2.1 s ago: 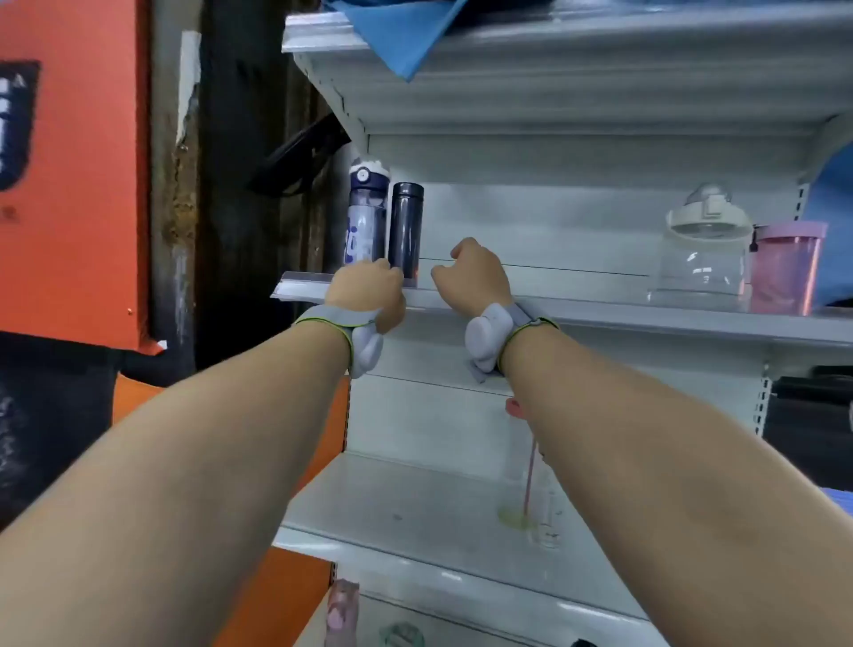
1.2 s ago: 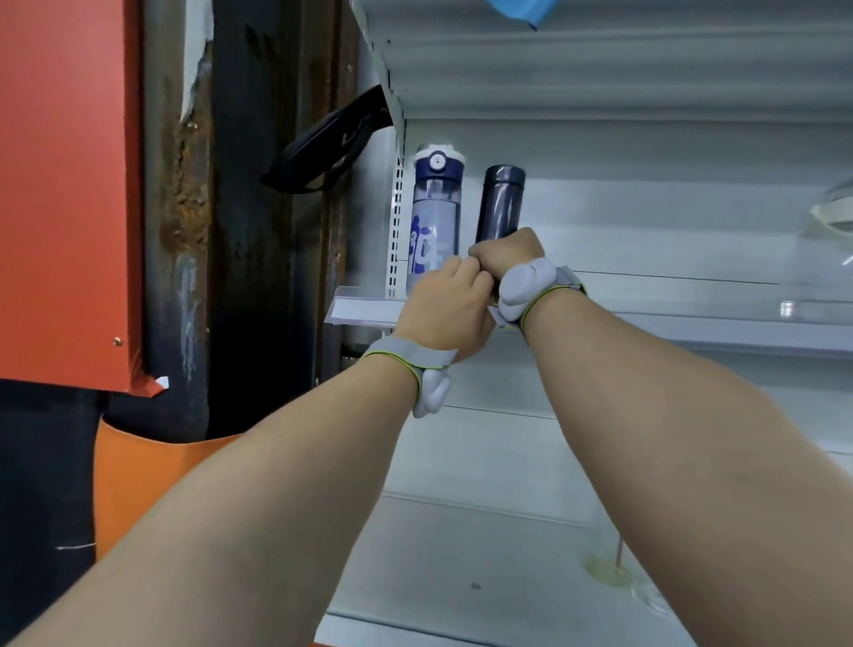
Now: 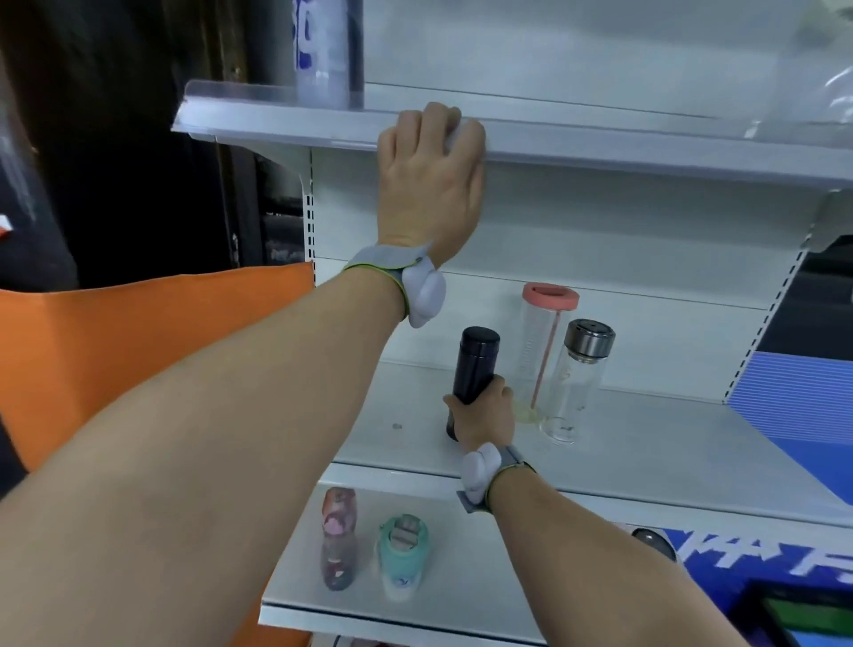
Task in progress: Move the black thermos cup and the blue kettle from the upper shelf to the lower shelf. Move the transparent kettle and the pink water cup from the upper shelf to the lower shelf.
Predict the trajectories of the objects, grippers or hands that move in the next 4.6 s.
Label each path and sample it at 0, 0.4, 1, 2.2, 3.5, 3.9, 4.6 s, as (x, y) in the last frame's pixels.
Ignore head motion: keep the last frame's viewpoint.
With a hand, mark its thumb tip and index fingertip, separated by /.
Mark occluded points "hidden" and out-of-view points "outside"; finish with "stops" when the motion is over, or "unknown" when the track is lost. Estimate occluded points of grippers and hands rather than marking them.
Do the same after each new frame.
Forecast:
blue bottle with domed lid: (328, 33) (328, 33) (328, 33) (466, 171) (406, 352) (385, 311) (385, 311)
transparent kettle with white handle: (813, 80) (813, 80) (813, 80) (813, 80) (813, 80) (813, 80) (833, 32)
left hand: (464, 160)/(463, 149) (470, 159)/(465, 152) (309, 103)/(298, 120) (336, 88)/(330, 105) (402, 130)/(391, 132) (593, 96)/(590, 95) (784, 97)/(738, 134)
right hand: (448, 395)/(484, 384) (441, 387)/(492, 379) outside (363, 250)/(438, 230) (404, 322)/(421, 312) (641, 201)/(627, 181) (811, 35)/outside

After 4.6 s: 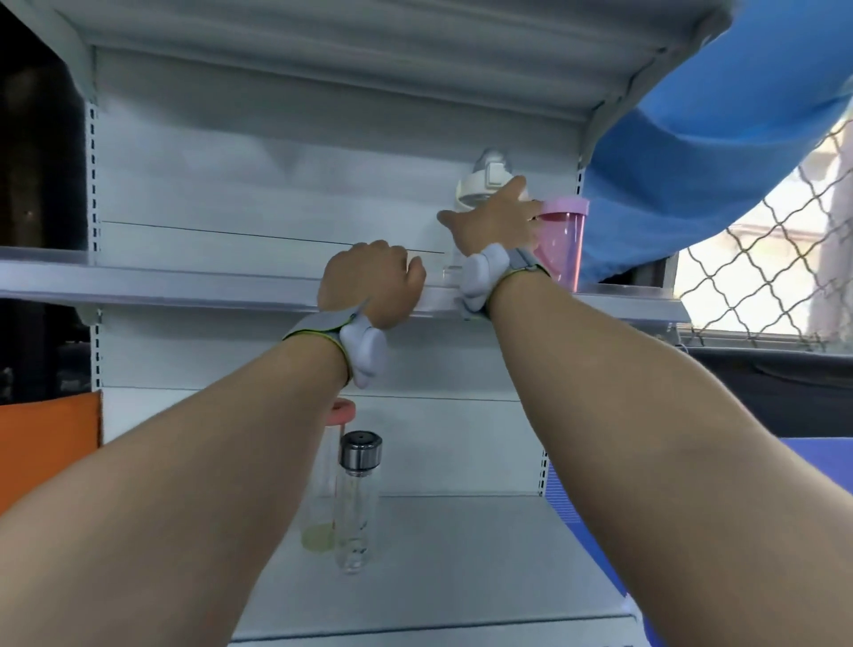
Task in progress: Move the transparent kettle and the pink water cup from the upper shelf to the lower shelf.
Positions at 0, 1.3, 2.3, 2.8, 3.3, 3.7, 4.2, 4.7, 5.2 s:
transparent kettle with white handle: (482, 207) (474, 179) (485, 449) (429, 503) (420, 506) (424, 512) stops
pink cup with strap: (560, 244) (560, 244) (560, 244) (560, 244) (560, 244) (560, 244) (559, 240) (599, 169) (578, 351)
left hand: (412, 254)/(392, 279) (408, 255)/(390, 277) (403, 301)/(395, 299) (406, 302)/(393, 296) (407, 306)/(392, 299) (446, 278)/(437, 278) (501, 258)/(484, 273) (502, 254)/(490, 267) (467, 307)/(461, 305)
right hand: (441, 212)/(512, 186) (434, 175)/(506, 159) (447, 467)/(520, 440) (394, 517)/(451, 494) (389, 524)/(451, 496) (510, 319)/(525, 316) (539, 250)/(594, 226) (557, 182)/(617, 173) (519, 373)/(592, 349)

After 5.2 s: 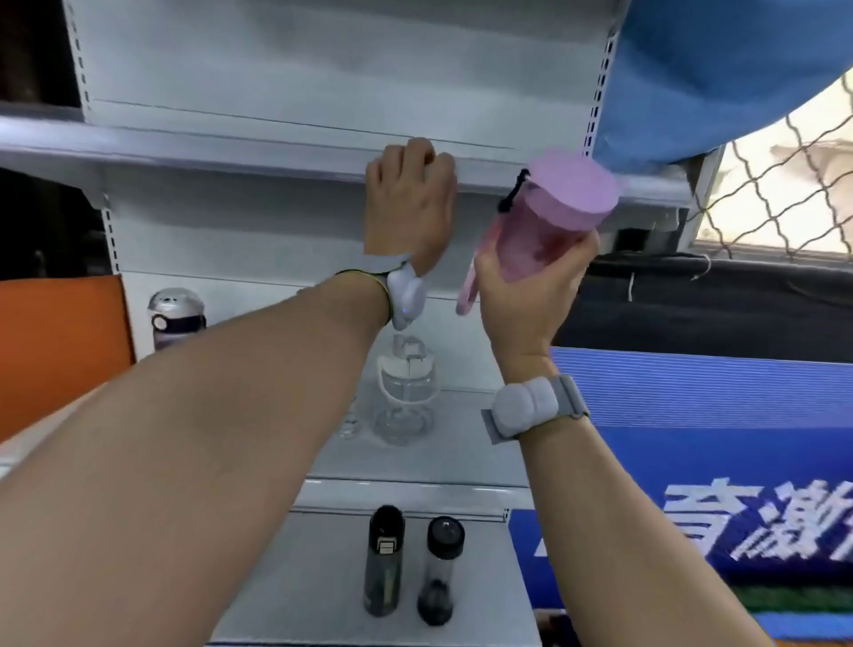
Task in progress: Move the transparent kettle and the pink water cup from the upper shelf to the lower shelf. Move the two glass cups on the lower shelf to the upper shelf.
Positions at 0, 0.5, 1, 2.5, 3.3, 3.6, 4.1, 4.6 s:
pink cup with strap: (549, 220) (474, 388) (460, 397) stops
glass cup with black lid and base: (440, 571) (440, 571) (440, 571) hidden (460, 569) (495, 541) (510, 414) (507, 394)
left hand: (441, 177)/(437, 176) (431, 192)/(438, 183) (437, 200)/(441, 179) (438, 453)/(419, 472) stops
right hand: (485, 243)/(569, 223) (449, 390)/(483, 392) (441, 425)/(475, 416) (426, 541)/(440, 522) (432, 546)/(466, 513) (451, 496)/(499, 471) (488, 368)/(536, 347) (481, 379)/(525, 376)

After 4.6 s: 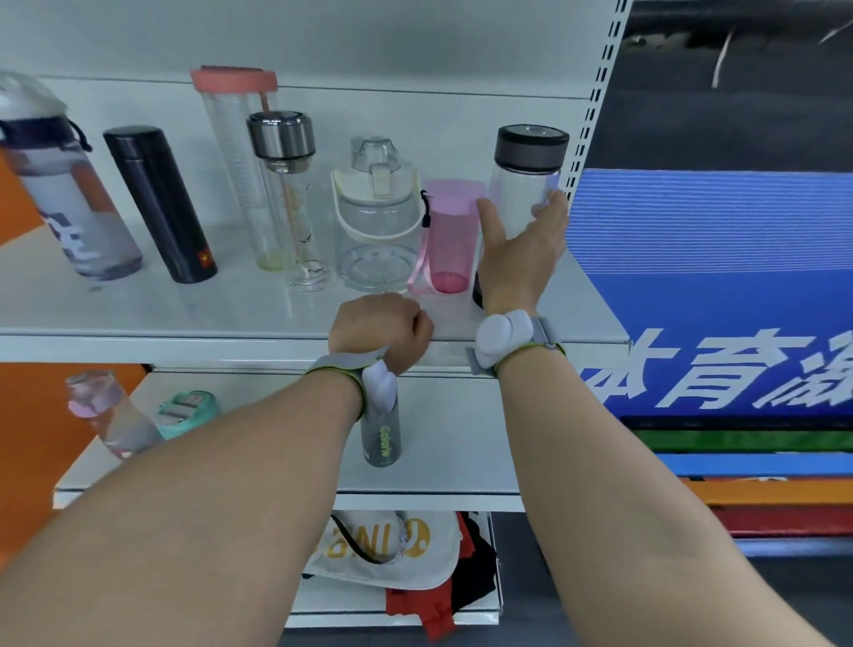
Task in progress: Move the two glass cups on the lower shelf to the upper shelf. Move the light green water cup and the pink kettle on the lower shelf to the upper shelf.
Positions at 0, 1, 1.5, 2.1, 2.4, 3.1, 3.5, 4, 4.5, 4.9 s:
gray bottle with black and green lid: (381, 427) (370, 412) (364, 405) (493, 293) (607, 223) (594, 214) (554, 249) stops
left hand: (419, 308)/(400, 331) (352, 321)/(336, 338) (357, 321)/(342, 341) (435, 322)/(411, 336) (479, 317)/(451, 339) (481, 319)/(453, 342) (423, 355)/(413, 350) (64, 358)/(55, 365) (99, 308)/(74, 337) (101, 310)/(81, 332)

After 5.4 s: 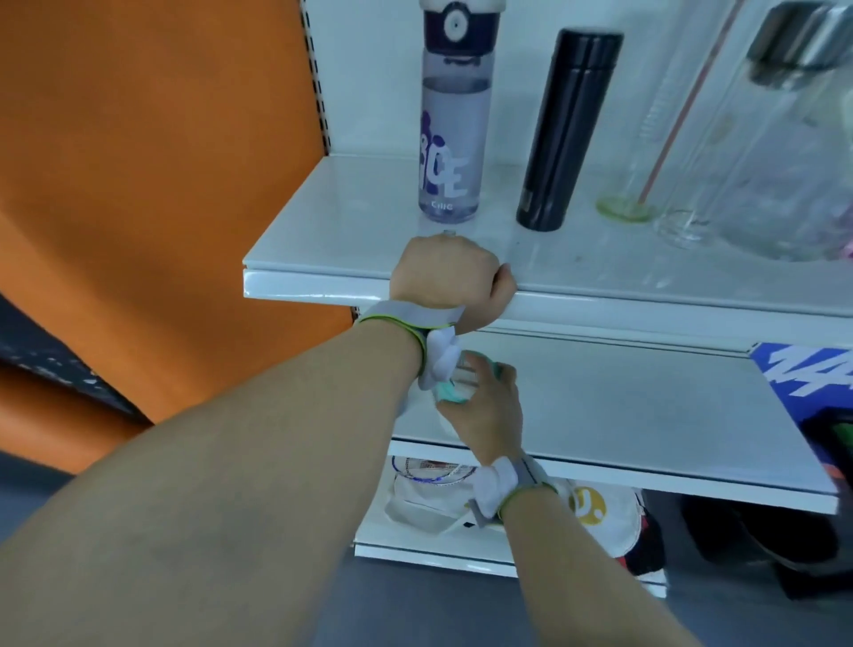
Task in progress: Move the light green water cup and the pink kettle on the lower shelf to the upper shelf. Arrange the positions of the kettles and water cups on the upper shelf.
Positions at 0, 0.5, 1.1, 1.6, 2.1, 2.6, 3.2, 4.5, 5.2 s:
light green cup: (464, 387) (501, 353) (599, 171) (613, 172) (608, 177) stops
pink translucent bottle: (397, 376) (397, 376) (397, 376) (397, 376) (381, 367) (367, 359) (389, 296) (468, 109) (477, 92)
left hand: (503, 261)/(467, 285) (495, 255)/(464, 279) (497, 250)/(468, 276) (485, 252)/(455, 274) (394, 241)/(356, 261) (392, 240)/(363, 255) (371, 242)/(351, 261) (386, 231)/(370, 252) (531, 212)/(490, 256)
right hand: (441, 404)/(460, 360) (481, 386)/(508, 306) (565, 150)/(650, 90) (577, 169)/(680, 127) (354, 363)/(403, 317) (349, 356)/(372, 335) (347, 274)/(436, 229) (410, 163)/(532, 117) (622, 171)/(618, 202)

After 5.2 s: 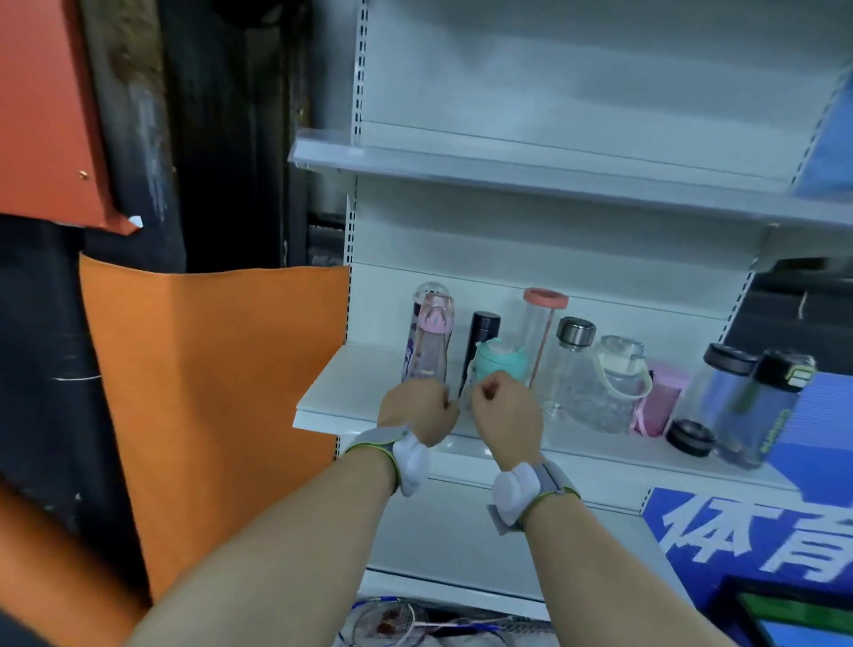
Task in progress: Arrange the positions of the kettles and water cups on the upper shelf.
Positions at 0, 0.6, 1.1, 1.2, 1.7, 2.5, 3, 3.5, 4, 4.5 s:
transparent kettle with white handle: (609, 384) (609, 384) (609, 384) (609, 384) (609, 384) (610, 388) (607, 391) (598, 391) (610, 363) (621, 337)
tall clear tumbler with coral lid: (536, 340) (536, 340) (536, 340) (536, 340) (530, 349) (534, 351) (537, 352) (547, 362) (555, 338) (539, 322)
slim glass bottle with steel lid: (564, 367) (564, 367) (564, 367) (564, 367) (569, 358) (616, 332) (616, 332) (616, 332) (616, 332) hidden
left hand: (449, 398)/(433, 414) (573, 371)/(565, 368) (579, 342)/(583, 308) (572, 328)/(575, 302) (544, 323)/(549, 308) (569, 336)/(556, 301) (575, 336)/(559, 299) (586, 334)/(560, 303) (595, 312)/(563, 269) (587, 276)/(541, 228)
right hand: (482, 386)/(482, 397) (608, 366)/(624, 337) (591, 343)/(598, 311) (578, 337)/(581, 307) (564, 338)/(568, 325) (588, 358)/(604, 356) (583, 365)/(610, 346) (577, 372)/(607, 340) (594, 346)/(633, 316) (605, 305)/(635, 270)

